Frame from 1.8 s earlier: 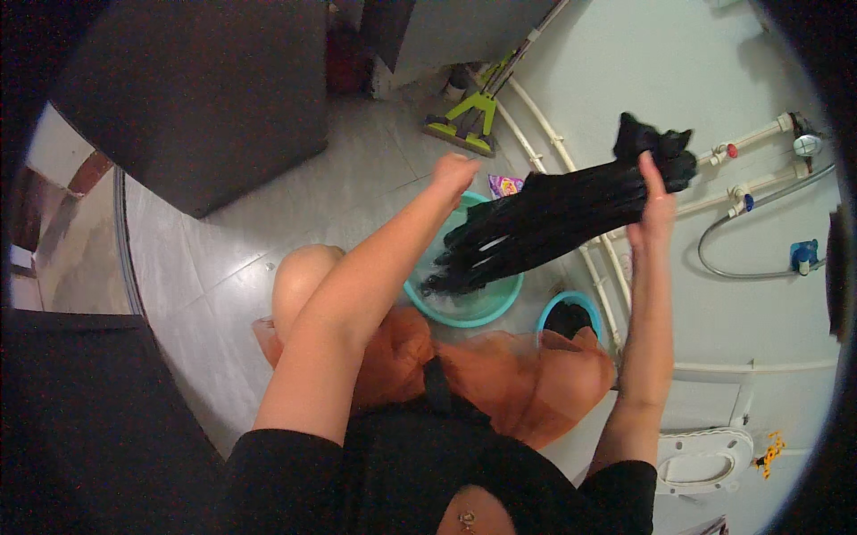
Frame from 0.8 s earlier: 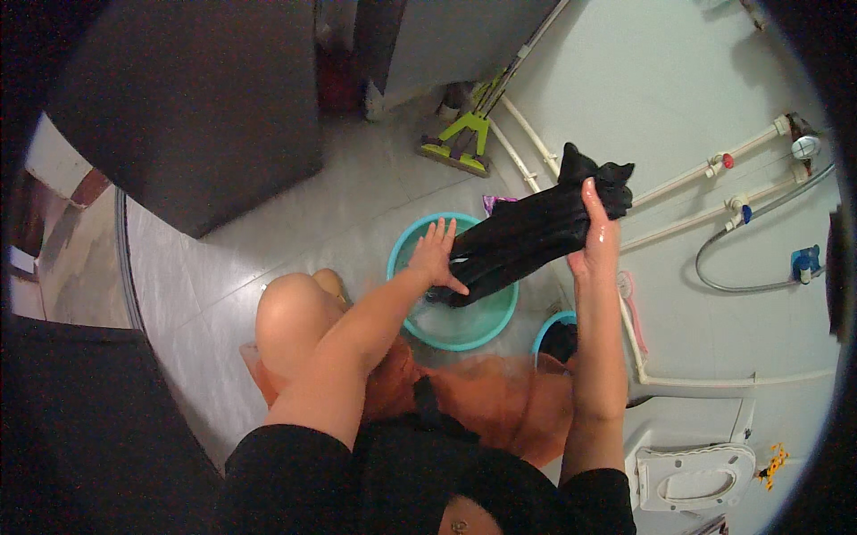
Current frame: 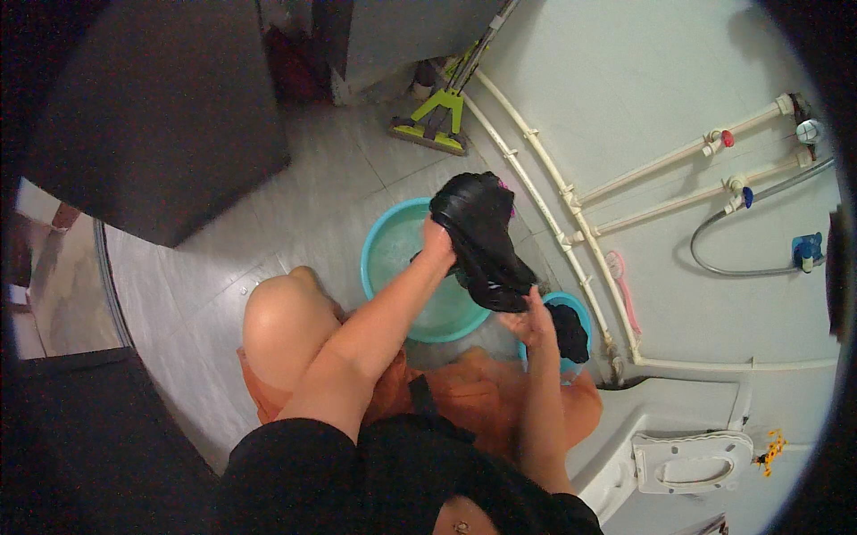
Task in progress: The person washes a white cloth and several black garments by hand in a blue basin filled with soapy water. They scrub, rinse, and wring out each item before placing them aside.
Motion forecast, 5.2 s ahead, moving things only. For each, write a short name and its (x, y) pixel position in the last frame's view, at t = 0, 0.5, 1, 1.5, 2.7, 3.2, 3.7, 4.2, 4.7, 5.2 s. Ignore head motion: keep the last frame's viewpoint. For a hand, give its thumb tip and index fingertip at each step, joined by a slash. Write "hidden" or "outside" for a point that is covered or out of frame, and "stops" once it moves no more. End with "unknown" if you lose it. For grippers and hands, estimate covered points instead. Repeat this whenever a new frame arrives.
black pants with white stripes: (479, 234) (486, 277) (438, 257) (436, 278) (478, 255) (431, 279) (437, 280) (354, 194) (328, 212) (362, 198)
left hand: (446, 202)/(457, 202) (465, 253)/(476, 247) (422, 219)/(440, 213) (461, 226)/(465, 234) (421, 191)/(454, 200) (471, 240)/(464, 253) (430, 231)/(439, 258) (309, 184)/(330, 200) (290, 226)/(274, 234) (386, 214)/(384, 191)
right hand: (532, 283)/(517, 292) (484, 258)/(458, 243) (491, 254)/(467, 235) (453, 297)/(443, 268) (516, 249)/(498, 243) (454, 300)/(435, 271) (456, 267)/(447, 261) (395, 164)/(379, 171) (492, 218)/(496, 203) (523, 341)/(557, 338)

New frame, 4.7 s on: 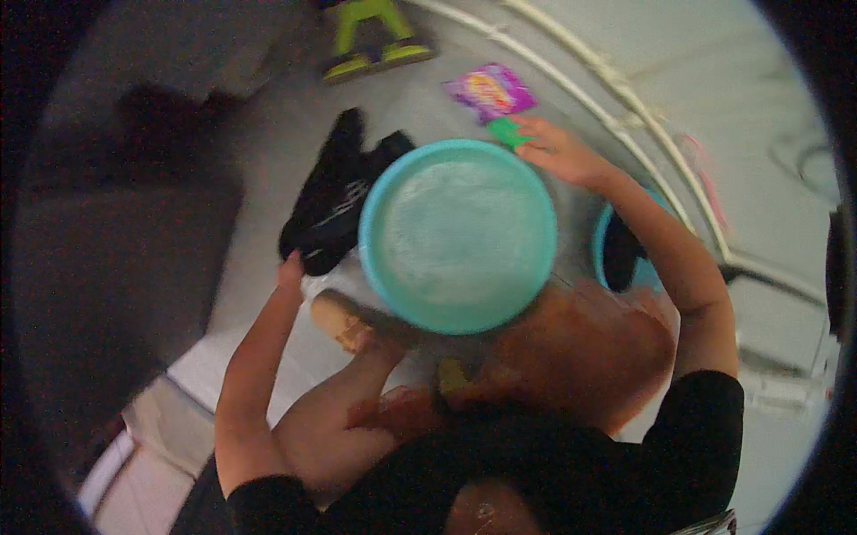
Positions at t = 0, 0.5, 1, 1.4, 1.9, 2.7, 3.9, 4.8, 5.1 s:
black pants with white stripes: (620, 251) (620, 251) (640, 241) (695, 272) (683, 346) (481, 258) (467, 260) (458, 219) (457, 237)
left hand: (297, 247)/(290, 258) (380, 207)/(362, 176) (458, 234)/(446, 210) (443, 237)/(440, 222) (470, 191)/(478, 201) (445, 255)/(439, 221) (472, 276)/(445, 227) (485, 242)/(460, 200) (461, 276)/(437, 227)
right hand: (522, 151)/(518, 119) (605, 255)/(642, 240) (625, 259)/(639, 238) (690, 269)/(697, 243) (692, 305)/(686, 250) (462, 229)/(460, 203) (472, 240)/(467, 215) (476, 184)/(476, 173) (473, 257)/(468, 227)

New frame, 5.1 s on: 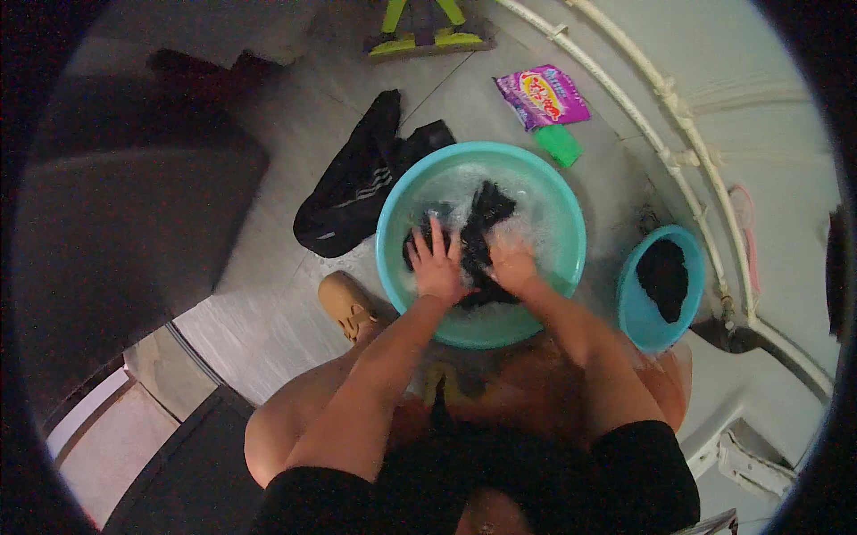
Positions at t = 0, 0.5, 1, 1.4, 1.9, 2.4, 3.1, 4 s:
black pants with white stripes: (475, 245) (475, 237) (489, 245) (482, 268) (476, 250) (473, 249) (464, 259) (482, 278)
left hand: (472, 286)/(457, 230) (461, 230)/(446, 215) (492, 266)/(477, 219) (472, 276)/(466, 230) (467, 213)/(447, 194) (473, 283)/(451, 224) (460, 233)/(443, 205) (457, 272)/(457, 226)
right hand: (489, 267)/(490, 235) (498, 213)/(501, 204) (497, 209)/(506, 180) (491, 241)/(496, 227) (491, 197)/(489, 193) (482, 252)/(493, 210) (485, 206)/(491, 201) (486, 253)/(488, 236)

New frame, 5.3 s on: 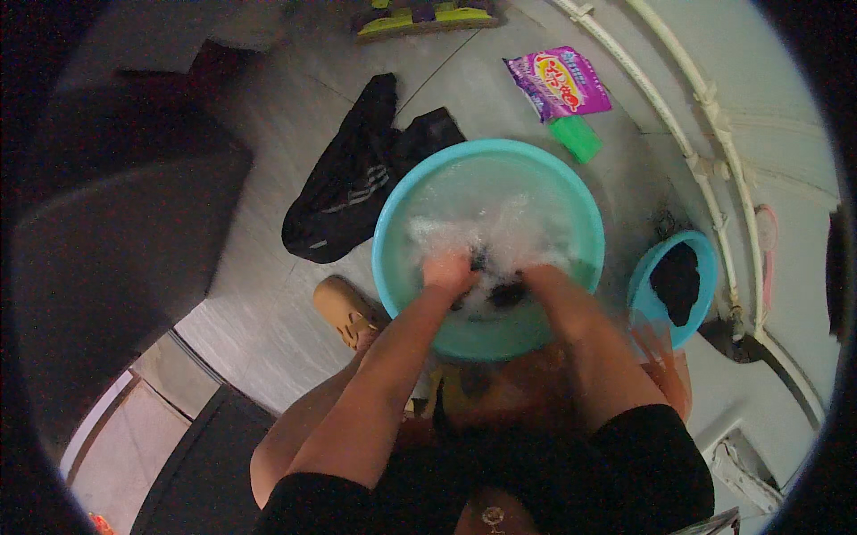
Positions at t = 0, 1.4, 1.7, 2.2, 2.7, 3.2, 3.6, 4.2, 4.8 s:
black pants with white stripes: (493, 281) (499, 273) (490, 248) (494, 247) (534, 287) (531, 274) (560, 322) (539, 361) (516, 281)
left hand: (471, 276)/(464, 243) (476, 261)/(456, 226) (468, 226)/(435, 192) (497, 175)/(523, 206) (385, 220)/(457, 219) (494, 268)/(464, 212) (559, 318)/(542, 286) (603, 306)/(602, 298) (519, 201)/(551, 201)
right hand: (495, 243)/(496, 222) (480, 228)/(486, 217) (497, 188)/(500, 184) (509, 260)/(530, 202) (605, 244)/(591, 240) (642, 282)/(603, 254) (675, 288)/(607, 273) (591, 308)/(583, 261) (555, 269)/(564, 243)

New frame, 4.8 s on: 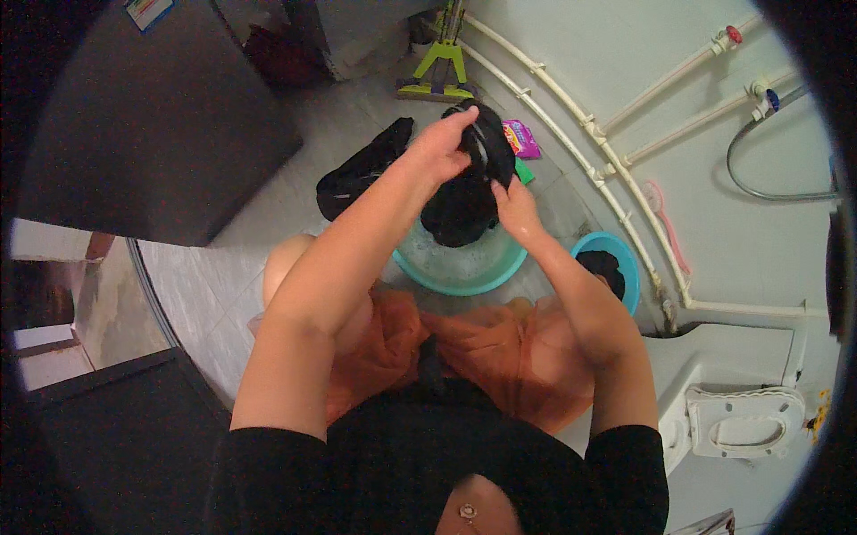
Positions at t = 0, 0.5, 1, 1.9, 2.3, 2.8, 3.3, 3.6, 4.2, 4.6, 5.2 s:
black pants with white stripes: (473, 181) (477, 191) (472, 191) (480, 193) (472, 205) (470, 211) (470, 219) (469, 219) (472, 217) (496, 197) (480, 216)
left hand: (475, 113)/(486, 118) (425, 229)/(437, 191) (461, 173)/(453, 170) (449, 163)/(447, 177) (435, 196)/(422, 188) (345, 326)/(352, 312) (203, 273)/(202, 261) (298, 340)/(309, 307) (303, 231)/(311, 200) (436, 156)/(434, 179) (433, 148)/(431, 143)
right hand: (494, 185)/(499, 180) (522, 156)/(504, 157) (524, 165)/(514, 168) (530, 159)/(521, 129) (522, 170)/(517, 146) (519, 174)/(513, 151) (517, 189)/(514, 164) (514, 192)/(509, 164) (516, 184)/(507, 159) (580, 168)/(553, 132) (553, 210)/(555, 187)

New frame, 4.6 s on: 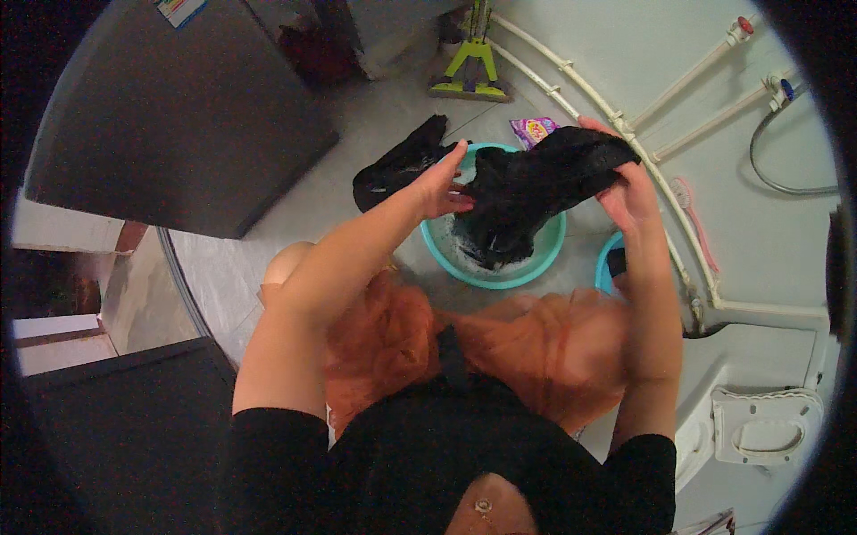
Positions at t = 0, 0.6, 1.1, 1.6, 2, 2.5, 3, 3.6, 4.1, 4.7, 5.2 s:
black pants with white stripes: (530, 187) (514, 208) (604, 125) (604, 106) (496, 211) (482, 246) (485, 243) (499, 205) (482, 253) (492, 225) (497, 220)
left hand: (471, 150)/(469, 174) (469, 141)/(466, 136) outside unknown
right hand: (609, 158)/(582, 125) (584, 204)/(587, 182) (736, 79)/(719, 75) unknown

